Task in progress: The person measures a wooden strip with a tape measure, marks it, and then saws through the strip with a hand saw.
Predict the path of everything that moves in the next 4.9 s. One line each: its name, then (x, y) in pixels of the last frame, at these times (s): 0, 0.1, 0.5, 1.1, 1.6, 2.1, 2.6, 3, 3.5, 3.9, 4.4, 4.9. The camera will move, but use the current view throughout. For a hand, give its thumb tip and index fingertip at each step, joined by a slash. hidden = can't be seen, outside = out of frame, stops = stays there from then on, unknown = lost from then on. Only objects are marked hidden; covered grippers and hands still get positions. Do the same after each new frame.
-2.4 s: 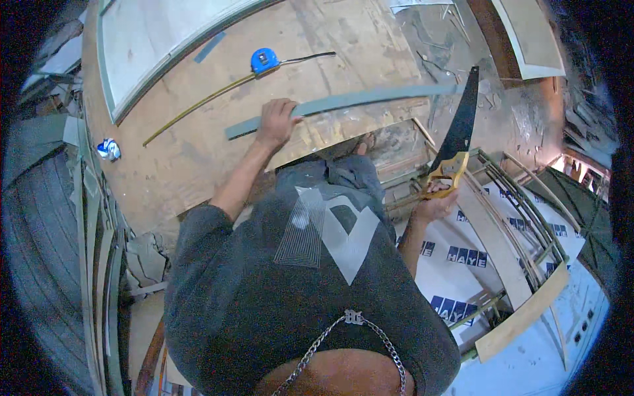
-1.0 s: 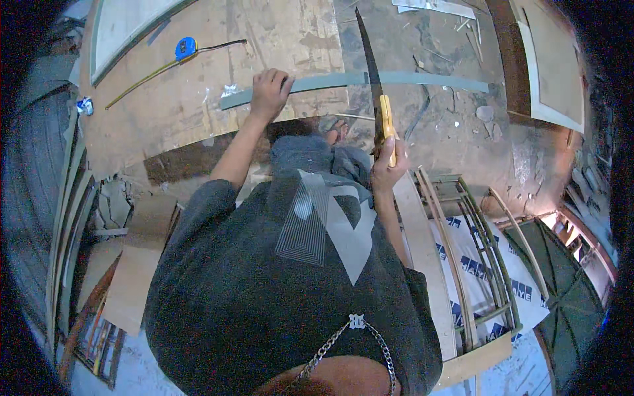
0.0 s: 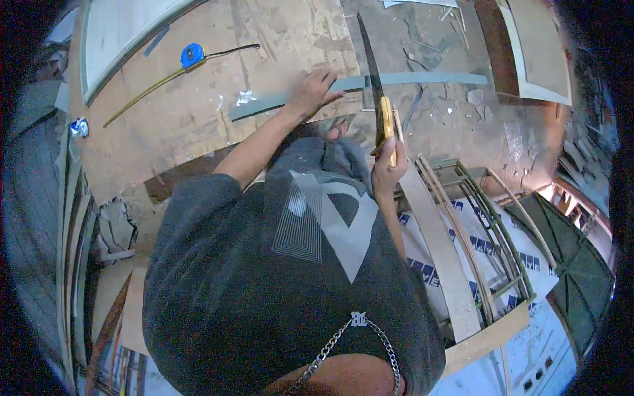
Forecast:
hand saw with yellow handle: (379, 94) (380, 97) (384, 97) (374, 95) (373, 92) (370, 99) (378, 128) (381, 86) (373, 81) (374, 105) (391, 117) (375, 92)
left hand: (342, 94)/(334, 76) (341, 94)/(334, 76) (342, 92)/(335, 74) (347, 81)/(337, 68) (349, 82)/(340, 71) (350, 88)/(342, 73) stops
right hand: (391, 137)/(383, 141) (389, 137)/(382, 141) (396, 140)/(384, 147) (389, 132)/(381, 135) (385, 133)/(380, 140) (376, 144)/(374, 152) (388, 180)/(384, 188) (391, 131)/(384, 136) (384, 120)/(378, 130) (382, 152)/(378, 162) (399, 171)/(391, 178) (390, 133)/(383, 139)

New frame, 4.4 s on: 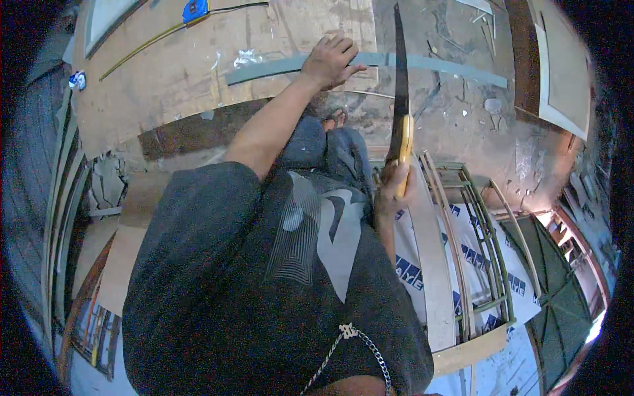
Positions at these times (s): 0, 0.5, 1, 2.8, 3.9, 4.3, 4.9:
hand saw with yellow handle: (402, 101) (388, 70) (389, 98) (394, 51) (391, 90) (390, 89) (393, 54)
right hand: (402, 162)/(391, 168) (398, 117)/(389, 123) (390, 152)/(384, 155) (402, 93)/(392, 98) (403, 135)/(398, 126) (400, 132)/(394, 134) (404, 94)/(394, 102)

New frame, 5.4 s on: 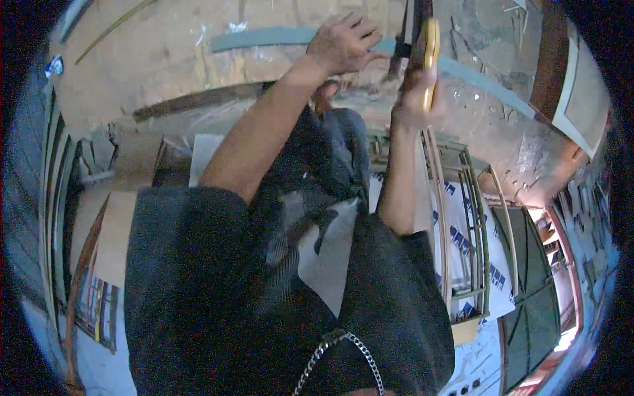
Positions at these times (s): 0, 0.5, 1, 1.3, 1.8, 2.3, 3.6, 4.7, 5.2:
hand saw with yellow handle: (426, 40) (412, 71) (406, 85) (422, 49) (406, 71) (413, 74) (413, 73) (427, 38) (453, 50)
left hand: (383, 53)/(378, 35) (372, 49)/(374, 32) (370, 50)/(367, 33) (373, 50)/(376, 33) (372, 50)/(368, 33) (378, 52)/(375, 33) (378, 52)/(375, 32) (378, 53)/(373, 35) (372, 51)/(361, 34)
right hand: (430, 78)/(414, 79) (418, 120)/(405, 117) (414, 129)/(406, 119) (417, 93)/(407, 96) (409, 126)/(404, 118) (420, 121)/(410, 110) (424, 122)/(409, 115) (431, 79)/(416, 79) (447, 87)/(437, 84)

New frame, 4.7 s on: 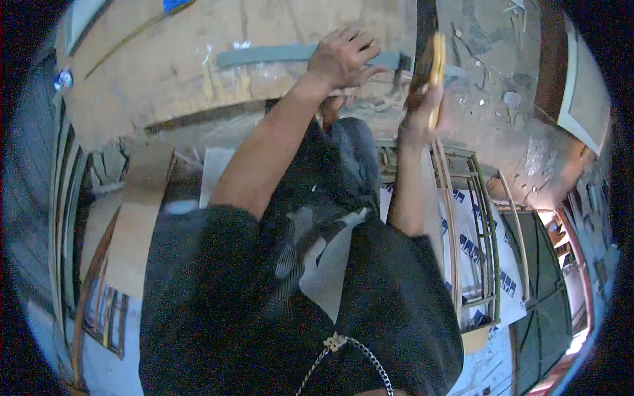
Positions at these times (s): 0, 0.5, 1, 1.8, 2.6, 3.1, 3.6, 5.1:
hand saw with yellow handle: (430, 51) (457, 62) (400, 164) (395, 161) (386, 203) (391, 221) (421, 175) (483, 143)
grey-green wooden strip: (301, 52) (301, 55) (276, 58) (288, 52) hidden hidden (304, 47) (304, 47)
grey-green wooden strip: (455, 72) (455, 72) (455, 72) (455, 72) (455, 72) (414, 42) (503, 115) (444, 227)
left hand: (383, 68)/(377, 50) (377, 66)/(366, 50) (356, 48)/(347, 36) (377, 49)/(358, 31) (351, 68)/(341, 64) (350, 55)/(342, 48) (422, 74)/(425, 80) (408, 143)/(406, 126)
right hand: (434, 93)/(420, 93) (451, 99)/(442, 96) (403, 177)/(395, 171) (397, 170)/(392, 171) (381, 179)/(377, 177) (384, 95)/(392, 94) (417, 194)/(409, 194) (461, 185)/(469, 183)

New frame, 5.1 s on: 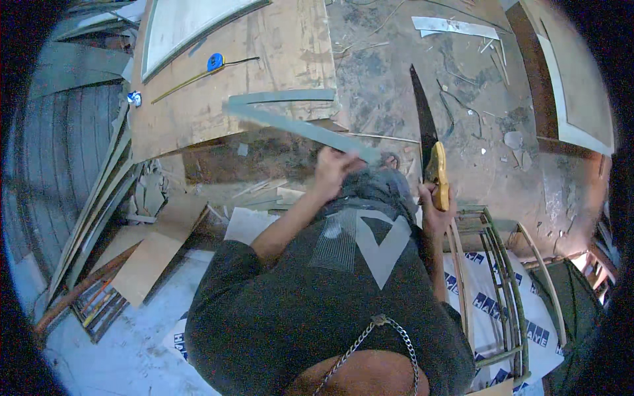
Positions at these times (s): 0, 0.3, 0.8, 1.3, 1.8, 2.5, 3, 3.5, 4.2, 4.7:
hand saw with yellow handle: (430, 139) (460, 148) (458, 144) (456, 138) (428, 122) (382, 104) (385, 111) (375, 143) (355, 118) (343, 121)
grey-green wooden strip: (302, 129) (275, 115) (273, 111) (275, 110) (287, 109) (267, 111) (276, 108) (272, 114) stops
left hand: (354, 150)/(352, 140) (322, 109)/(319, 104) (324, 104)/(325, 106) (317, 108)/(316, 118) (233, 115)/(219, 113) (241, 120)/(233, 119) (253, 119)/(243, 109) (341, 116)/(345, 104) (330, 105)/(330, 95) (327, 105)/(327, 95)
right hand: (422, 186)/(432, 184) (446, 180)/(452, 185) (446, 170)/(450, 173) (450, 170)/(454, 174) (418, 140)/(424, 144) (365, 115)/(376, 114) (377, 125)/(385, 130) (370, 180)/(372, 179) (355, 155)/(355, 154) (344, 154)/(345, 161)

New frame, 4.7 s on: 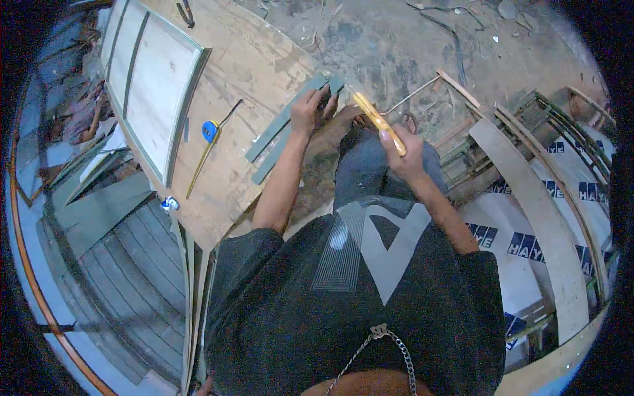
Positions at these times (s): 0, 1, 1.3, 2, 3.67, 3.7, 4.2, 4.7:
hand saw with yellow handle: (359, 99) (359, 112) (362, 113) (343, 86) (342, 72) (348, 65) (337, 76) (335, 67)
left hand: (334, 95)/(327, 86) (334, 102)/(331, 91) (333, 103)/(330, 95) (338, 102)/(336, 91) (333, 103)/(331, 94) (333, 106)/(331, 96) (334, 105)/(333, 95) (333, 108)/(331, 102)
right hand: (384, 131)/(390, 136) (398, 170)/(409, 175) (401, 175)/(410, 178) (376, 121)/(380, 128) (360, 93)/(366, 102) (364, 93)/(371, 102) (361, 108)/(370, 121) (350, 92)/(354, 100)

